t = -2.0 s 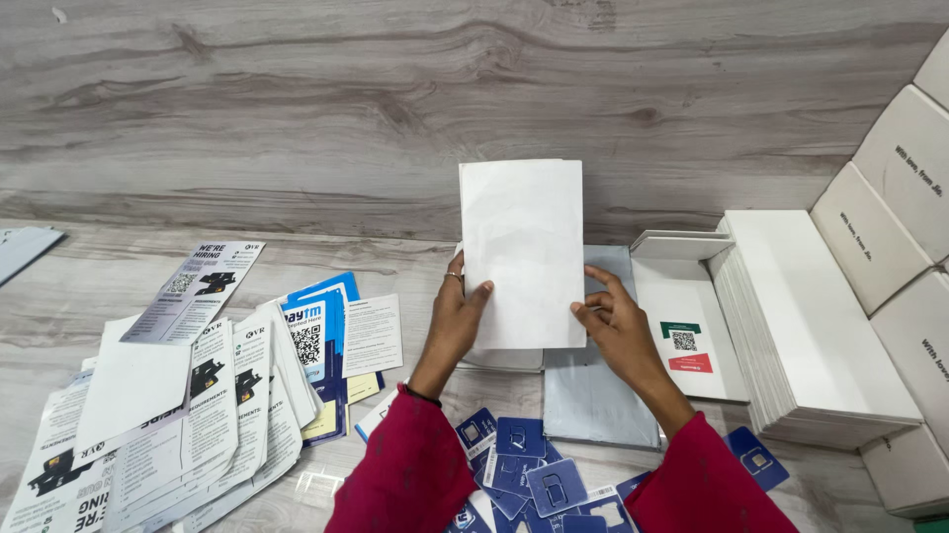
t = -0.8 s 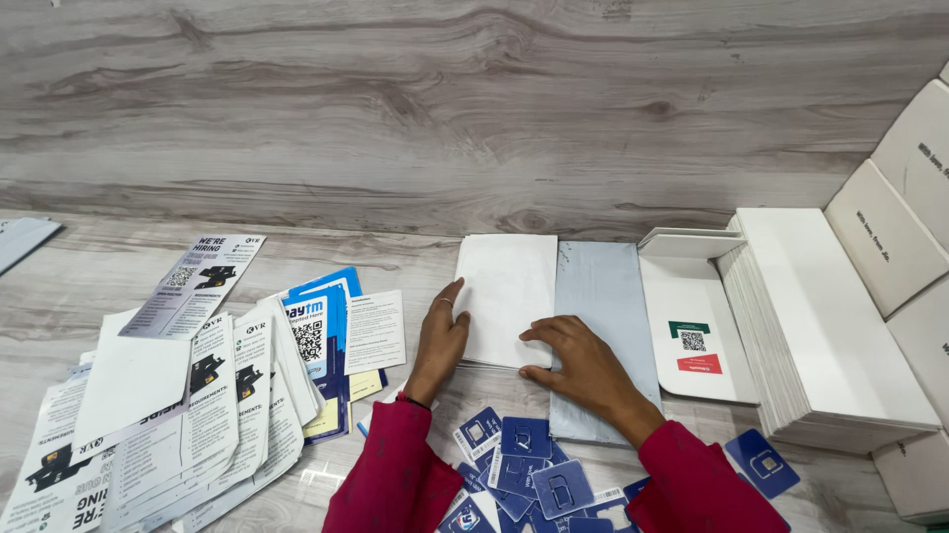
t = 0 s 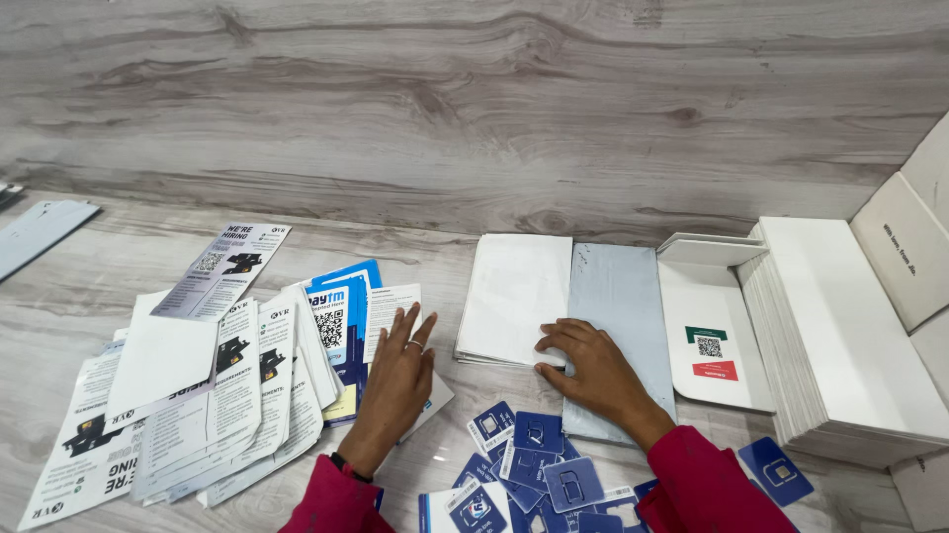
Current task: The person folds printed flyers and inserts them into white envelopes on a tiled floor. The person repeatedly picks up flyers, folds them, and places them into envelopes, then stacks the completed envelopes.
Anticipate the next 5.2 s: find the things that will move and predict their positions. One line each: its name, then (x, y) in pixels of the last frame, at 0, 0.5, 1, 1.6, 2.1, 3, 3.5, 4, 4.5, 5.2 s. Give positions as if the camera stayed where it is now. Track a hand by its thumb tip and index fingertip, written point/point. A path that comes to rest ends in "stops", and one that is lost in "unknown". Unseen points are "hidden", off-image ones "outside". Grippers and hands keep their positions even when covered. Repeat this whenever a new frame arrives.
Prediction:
face-down white flyer: (163, 358) (163, 358) (163, 358) (163, 358) (220, 328) (573, 333) (623, 367) (671, 302) (670, 266) (569, 288)
purple-tinted hiring flyer: (224, 271) (224, 271) (224, 271) (224, 271) (258, 243) (6, 228) stops
blank white sheet: hidden hidden hidden hidden hidden (440, 342) (440, 342) (440, 342) (420, 323) (382, 349)
purple-tinted hiring flyer: hidden hidden hidden hidden hidden (514, 294) (514, 294) (514, 294) (528, 379) (495, 448)
left hand: (430, 352)/(431, 316) (302, 353)/(270, 331) (298, 357)/(268, 338) (268, 367)/(238, 356) (273, 337)/(273, 345) (519, 332)/(509, 307) (555, 351)/(545, 331) (598, 337)/(595, 316) (520, 346)/(547, 326) (449, 415)/(489, 387)
right hand: (538, 372)/(541, 352) (539, 370)/(543, 352) (539, 368)/(543, 352) (539, 370)/(543, 352) (554, 365)/(559, 352) (600, 326)/(588, 327) (641, 345)/(656, 328) (693, 317)/(701, 294) (680, 329)/(699, 309) (571, 324)/(614, 278)

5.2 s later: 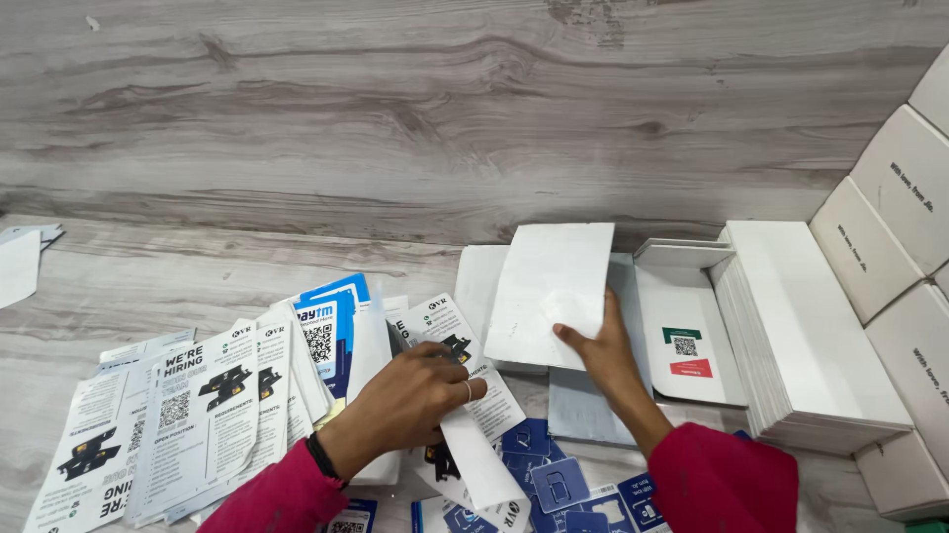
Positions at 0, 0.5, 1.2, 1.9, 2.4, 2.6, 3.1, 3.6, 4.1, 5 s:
face-down white flyer: (550, 295) (527, 306) (492, 305) (476, 264) stops
blank white sheet: (371, 363) (364, 406) (364, 406) (364, 406) (364, 406) (364, 406) hidden hidden hidden hidden
purple-tinted hiring flyer: (477, 452) (493, 483) (468, 489) (459, 478) (459, 478) (459, 478) (459, 478) hidden hidden hidden
pile of hiring flyers: (222, 419) (222, 419) (222, 419) (261, 391) (288, 442) (306, 471) (374, 481) (333, 450) stops
small pile of hiring flyers: (89, 447) (89, 447) (89, 447) (89, 447) (89, 447) (89, 447) (89, 447) (89, 447) (89, 447) (182, 423)
blue Paytm QR cards: (329, 335) (329, 335) (329, 335) (329, 335) (350, 399) (375, 432) (434, 455) hidden hidden hidden
KVR hiring flyer: (445, 341) (445, 341) (445, 341) (445, 341) (445, 341) (445, 341) (504, 489) (525, 494) hidden hidden
KVR hiring flyer: (202, 419) (202, 419) (202, 419) (252, 384) (287, 437) (317, 463) (394, 487) (445, 440) (509, 389) (531, 424)
left hand: (440, 423)/(477, 394) (513, 469)/(516, 401) (461, 484)/(464, 435) (272, 309)/(247, 307) (358, 380)/(322, 355) (397, 405)/(355, 379) (438, 399)/(416, 365) (444, 405)/(417, 370) (486, 341)/(471, 324) (176, 390)/(130, 376)
right hand: (555, 329)/(594, 283) (535, 333)/(571, 271) (508, 331)/(536, 291) (568, 343)/(577, 319) (565, 360)/(573, 334) (552, 372)/(559, 343) (516, 463)/(512, 426) (533, 413)/(540, 382) (552, 400)/(557, 389) (563, 417)/(577, 391)

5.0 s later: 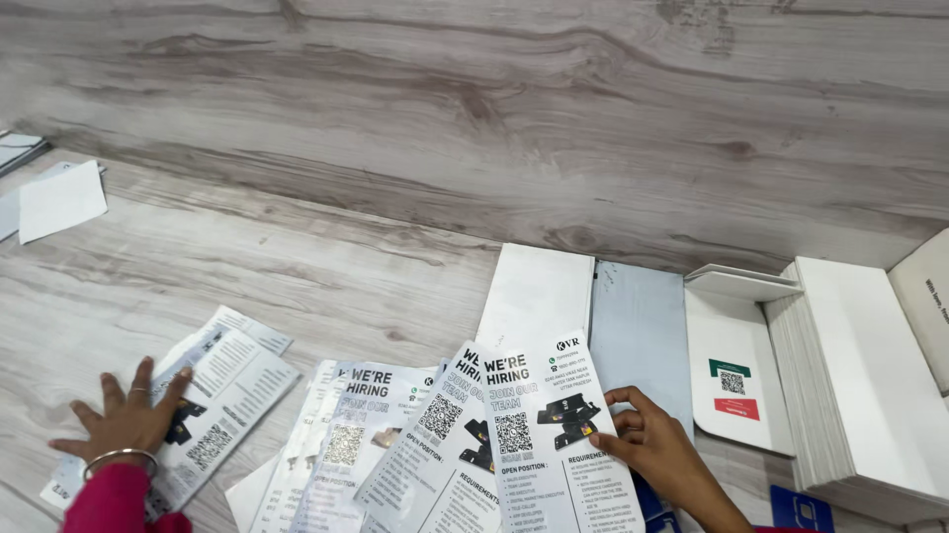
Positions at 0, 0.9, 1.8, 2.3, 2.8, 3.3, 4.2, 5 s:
small pile of hiring flyers: (193, 415) (381, 432) (373, 427) stops
KVR hiring flyer: (556, 444) (568, 400) (595, 371) (564, 411) (566, 420) (512, 381) (582, 390) (595, 300)
KVR hiring flyer: (440, 452) (440, 452) (479, 461) (484, 421) (481, 378) (502, 379) (579, 389) (594, 300)
left hand: (187, 379)/(140, 361) (418, 436)/(402, 399) (446, 388)/(447, 394) (488, 358)/(498, 361) (493, 379)/(497, 359) (464, 355)/(470, 348) (517, 382)/(517, 362) (475, 399)/(425, 333)
right hand: (587, 437)/(600, 409) (604, 402)/(614, 377) (629, 383)/(636, 359) (597, 410)/(605, 382) (579, 418)/(587, 379) (607, 399)/(636, 351) (618, 411)/(641, 373) (620, 306)/(637, 288)

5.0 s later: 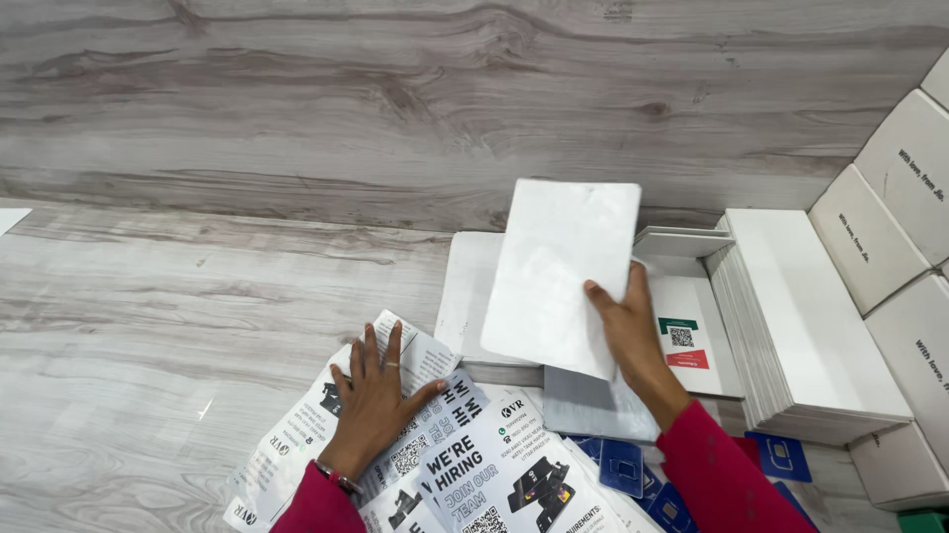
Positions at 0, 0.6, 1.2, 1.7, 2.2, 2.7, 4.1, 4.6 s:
KVR hiring flyer: (562, 277) (495, 293) stops
KVR hiring flyer: (562, 277) (494, 293) hidden hidden hidden hidden hidden hidden
KVR hiring flyer: (512, 489) (512, 489) (512, 489) (512, 489) (512, 489) (512, 489) (658, 423) (523, 302)
KVR hiring flyer: (348, 400) (348, 400) (349, 399) (350, 403) (349, 403) (345, 386) (421, 335) (355, 253)
left hand: (448, 383)/(395, 321) (436, 400)/(400, 352) (368, 358)/(345, 336) (363, 383)/(333, 378) (374, 361)/(348, 342) (330, 350)/(353, 315) (382, 298)/(374, 250) (327, 317)/(309, 273)
right hand: (587, 281)/(603, 262) (511, 291)/(545, 267) (497, 377)/(499, 335) (498, 372)/(500, 336) (499, 370)/(500, 337) (497, 373)/(501, 338) (697, 321)/(693, 319) (624, 279)/(602, 265)

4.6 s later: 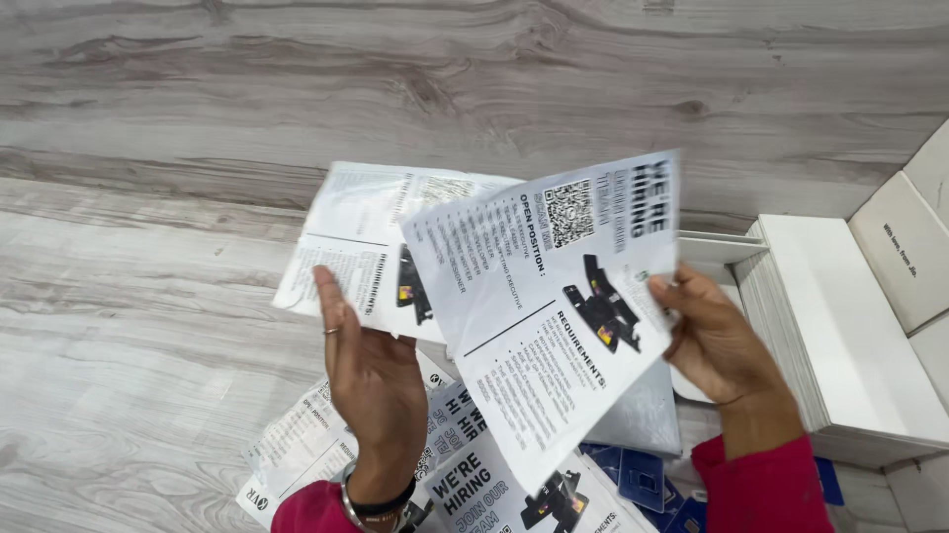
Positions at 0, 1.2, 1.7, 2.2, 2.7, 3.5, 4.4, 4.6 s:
KVR hiring flyer: (549, 303) (591, 323) (536, 328) (527, 353) (528, 318) (482, 265) (524, 300) (519, 299)
KVR hiring flyer: (383, 249) (507, 286) (444, 299) (519, 351) (523, 314) (482, 264) (523, 300) (519, 299)
left hand: (346, 312)/(328, 265) (514, 346)/(463, 262) (481, 324)/(437, 253) (486, 334)/(470, 284) (490, 329)/(466, 274) (456, 314)/(449, 275) (504, 380)/(475, 310) (500, 376)/(465, 308)
right hand: (655, 282)/(630, 266) (653, 295)/(675, 252) (607, 286)/(609, 257) (613, 296)/(631, 270) (588, 293)/(585, 289) (492, 349)/(497, 305) (562, 306)/(582, 294) (543, 317)/(584, 277)

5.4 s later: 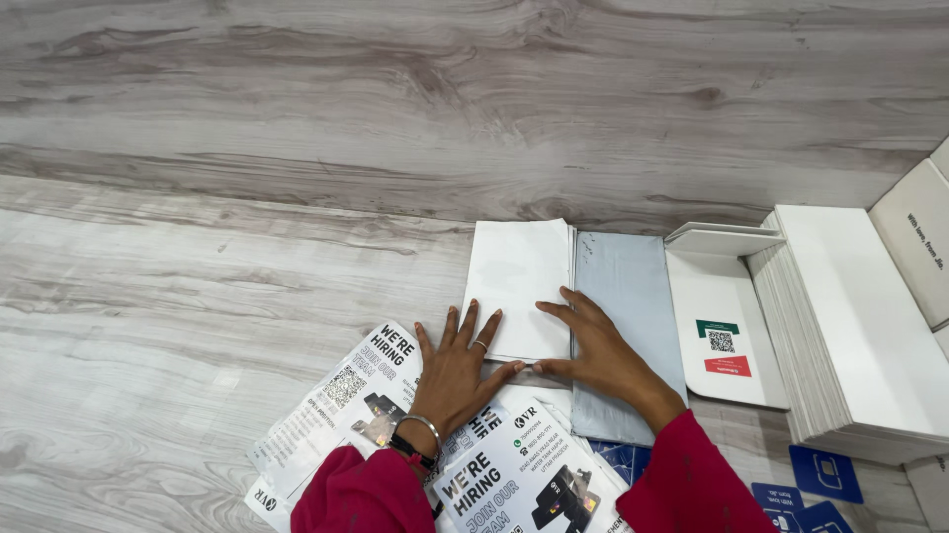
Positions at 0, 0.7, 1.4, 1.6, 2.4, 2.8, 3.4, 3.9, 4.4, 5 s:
KVR hiring flyer: (351, 404) (353, 408) (382, 316) (360, 302) (598, 421) (553, 326) (545, 268) (439, 442) (523, 296) (512, 284)
bluish KVR hiring flyer: (472, 429) (472, 429) (422, 454) (412, 459) (554, 426) (550, 321) (548, 330) (426, 439) (524, 297) (517, 287)
left hand: (522, 365)/(499, 312) (396, 356)/(372, 322) (327, 291)/(324, 262) (309, 283)/(294, 251) (512, 389)/(469, 276) (494, 336)/(452, 265) (493, 319)/(496, 306) (433, 330)/(440, 342) (459, 298)/(439, 274) (475, 322)/(473, 281)
right hand: (532, 376)/(538, 308) (522, 376)/(527, 324) (495, 408)/(499, 404) (518, 400)/(512, 395) (570, 369)/(681, 290) (617, 298)/(613, 277) (590, 306)/(580, 283) (536, 364)/(520, 361) (565, 305)/(567, 311) (558, 319)/(577, 289)

